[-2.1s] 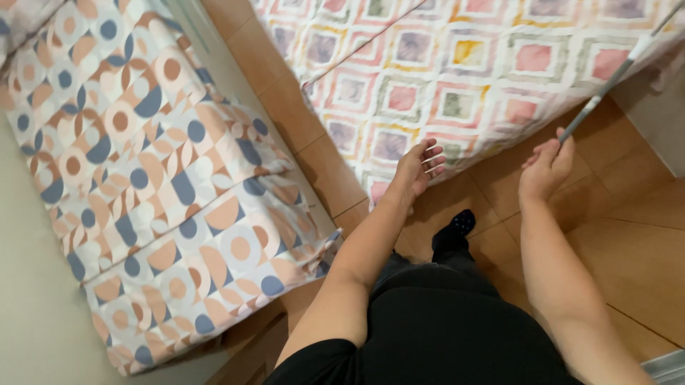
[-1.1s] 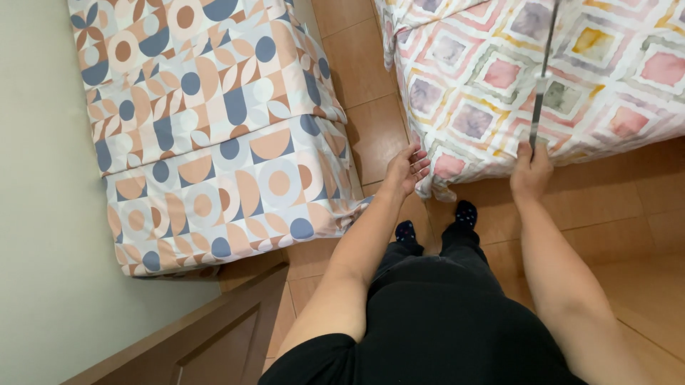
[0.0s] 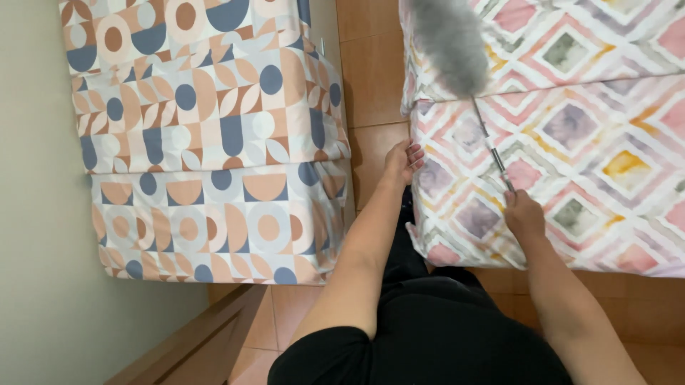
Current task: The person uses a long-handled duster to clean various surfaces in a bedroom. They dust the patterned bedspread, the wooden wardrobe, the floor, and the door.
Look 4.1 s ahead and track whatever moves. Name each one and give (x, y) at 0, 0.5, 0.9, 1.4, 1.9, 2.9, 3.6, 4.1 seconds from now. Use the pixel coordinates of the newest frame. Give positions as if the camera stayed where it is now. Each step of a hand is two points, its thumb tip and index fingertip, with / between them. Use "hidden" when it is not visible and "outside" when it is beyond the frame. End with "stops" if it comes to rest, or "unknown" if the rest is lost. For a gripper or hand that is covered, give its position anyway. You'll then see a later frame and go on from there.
grey fluffy long-handled duster: (469, 83) (517, 64) (523, 67) (521, 63) (482, 74) (556, 77) (478, 69) outside
pink diamond-patterned bedspread: (557, 37) (485, 60) (481, 61) (474, 54) (521, 50) (684, 34) stops
left hand: (408, 140)/(413, 139) (405, 100)/(415, 102) (390, 100)/(391, 101) (384, 98)/(384, 104) (423, 111)/(418, 103) (442, 183)/(428, 172) (466, 188)/(457, 176) (607, 170)/(595, 158)
right hand: (511, 191)/(517, 199) (506, 169)/(509, 179) (508, 168)/(512, 178) (505, 165)/(511, 176) (483, 184)/(487, 194) (545, 192)/(551, 196) (551, 205)/(549, 189) outside

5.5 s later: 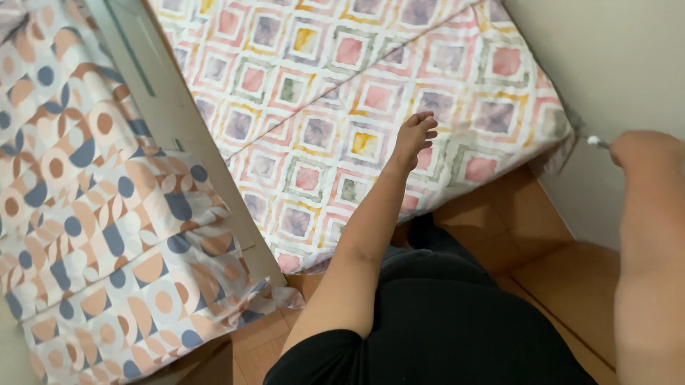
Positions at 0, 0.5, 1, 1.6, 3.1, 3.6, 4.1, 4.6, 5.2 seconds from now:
grey fluffy long-handled duster: hidden hidden hidden (560, 182) (527, 178) (369, 183) (506, 151) (404, 93) (237, 200)
left hand: (432, 120)/(433, 113) (450, 167)/(455, 161) (482, 211)/(488, 207) (461, 217)/(466, 215) (422, 201)/(423, 195) (377, 189)/(375, 188) (357, 192)/(357, 190) (337, 184)/(343, 182) (281, 232)/(286, 226)

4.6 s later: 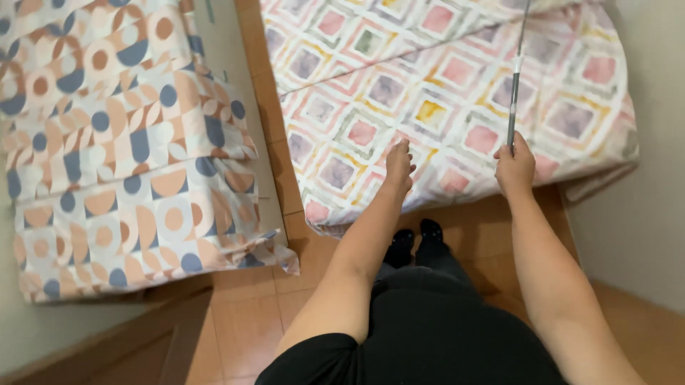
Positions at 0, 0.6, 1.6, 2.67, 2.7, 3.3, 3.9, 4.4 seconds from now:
grey fluffy long-handled duster: (520, 51) (295, 129) (242, 171) (145, 220) (134, 219) (148, 194) (71, 138) (92, 92)
left hand: (405, 138)/(408, 140) (332, 172)/(337, 170) (267, 214)/(271, 211) (203, 265)/(208, 261) (203, 264)/(207, 261) (166, 255)/(171, 252) (139, 236)/(147, 233) (125, 229)/(134, 226)
right hand: (505, 140)/(508, 128) (392, 169)/(385, 159) (331, 212)/(332, 202) (250, 225)/(253, 219) (243, 225)/(246, 220) (244, 210)/(245, 204) (157, 168)/(163, 167) (166, 147)/(172, 159)

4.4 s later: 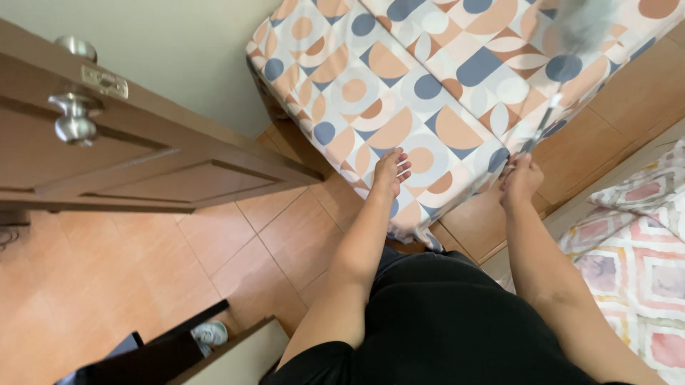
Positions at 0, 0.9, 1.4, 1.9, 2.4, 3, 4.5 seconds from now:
grey fluffy long-handled duster: (576, 45) (524, 175) (453, 159) (450, 222) (342, 145) (330, 114) (260, 99)
left hand: (400, 149)/(402, 149) (389, 159)/(393, 162) (397, 210)/(400, 212) (369, 214)/(373, 215) (329, 178)/(334, 180) (303, 149)/(309, 151) (292, 139)/(297, 140)
right hand: (529, 153)/(513, 164) (440, 220)/(434, 224) (403, 275)/(403, 278) (408, 277)/(404, 276) (343, 249)/(349, 253) (330, 205)/(337, 211) (300, 189)/(307, 181)

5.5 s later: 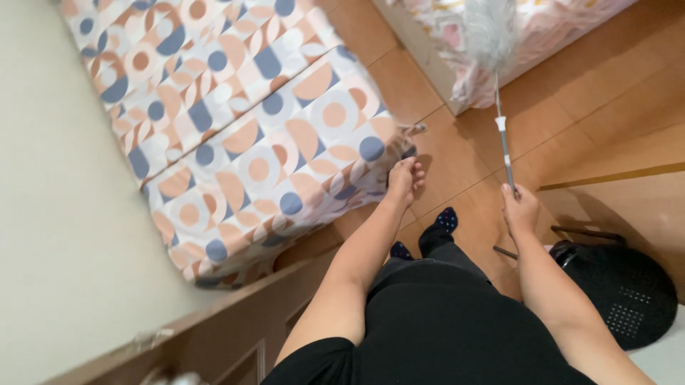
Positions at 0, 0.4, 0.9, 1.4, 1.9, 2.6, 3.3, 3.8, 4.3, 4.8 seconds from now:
grey fluffy long-handled duster: (495, 59) (534, 30) (594, 24) outside (629, 197) (661, 176) outside (596, 178) (670, 235) outside
left hand: (411, 158)/(415, 160) (481, 110)/(481, 113) (549, 102)/(538, 99) (597, 181)/(585, 198) (513, 263)/(514, 264) (535, 239)/(545, 243) (624, 168)/(631, 168) (544, 213)/(539, 219) (575, 264)/(567, 268) (643, 305)/outside
right hand: (504, 185)/(503, 189) (537, 152)/(539, 156) (557, 155)/(555, 162) (533, 220)/(527, 224) (459, 271)/(457, 283) (485, 256)/(485, 260) (589, 170)/(584, 176) (552, 194)/(571, 196) (535, 229)/(576, 245) (606, 284)/(639, 312)

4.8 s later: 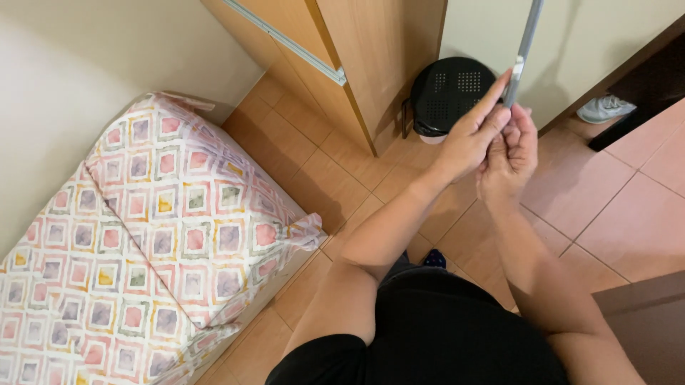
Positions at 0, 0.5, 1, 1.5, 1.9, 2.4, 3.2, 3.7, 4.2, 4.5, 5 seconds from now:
grey fluffy long-handled duster: (527, 43) (452, 116) (458, 111) (485, 125) (473, 131) (442, 147) (471, 174) (398, 186) (390, 104) (354, 111) (277, 89)
left hand: (505, 116)/(503, 73) (461, 185)/(461, 193) (458, 188)/(460, 192) (448, 175)/(442, 172) (452, 184)/(439, 181) (442, 185)/(431, 183) (442, 187)/(438, 186) (393, 185)/(395, 185) (349, 150)/(356, 154) (341, 143)/(351, 149) (305, 134)/(303, 136)
right hand: (491, 137)/(509, 114) (450, 196)/(453, 189) (457, 199)/(453, 199) (470, 209)/(463, 216) (469, 212)/(466, 215) (473, 233)/(473, 231) (457, 226)/(452, 227) (408, 203)/(405, 206) (394, 143)/(388, 143) (344, 153)/(340, 152) (342, 155)/(335, 151)

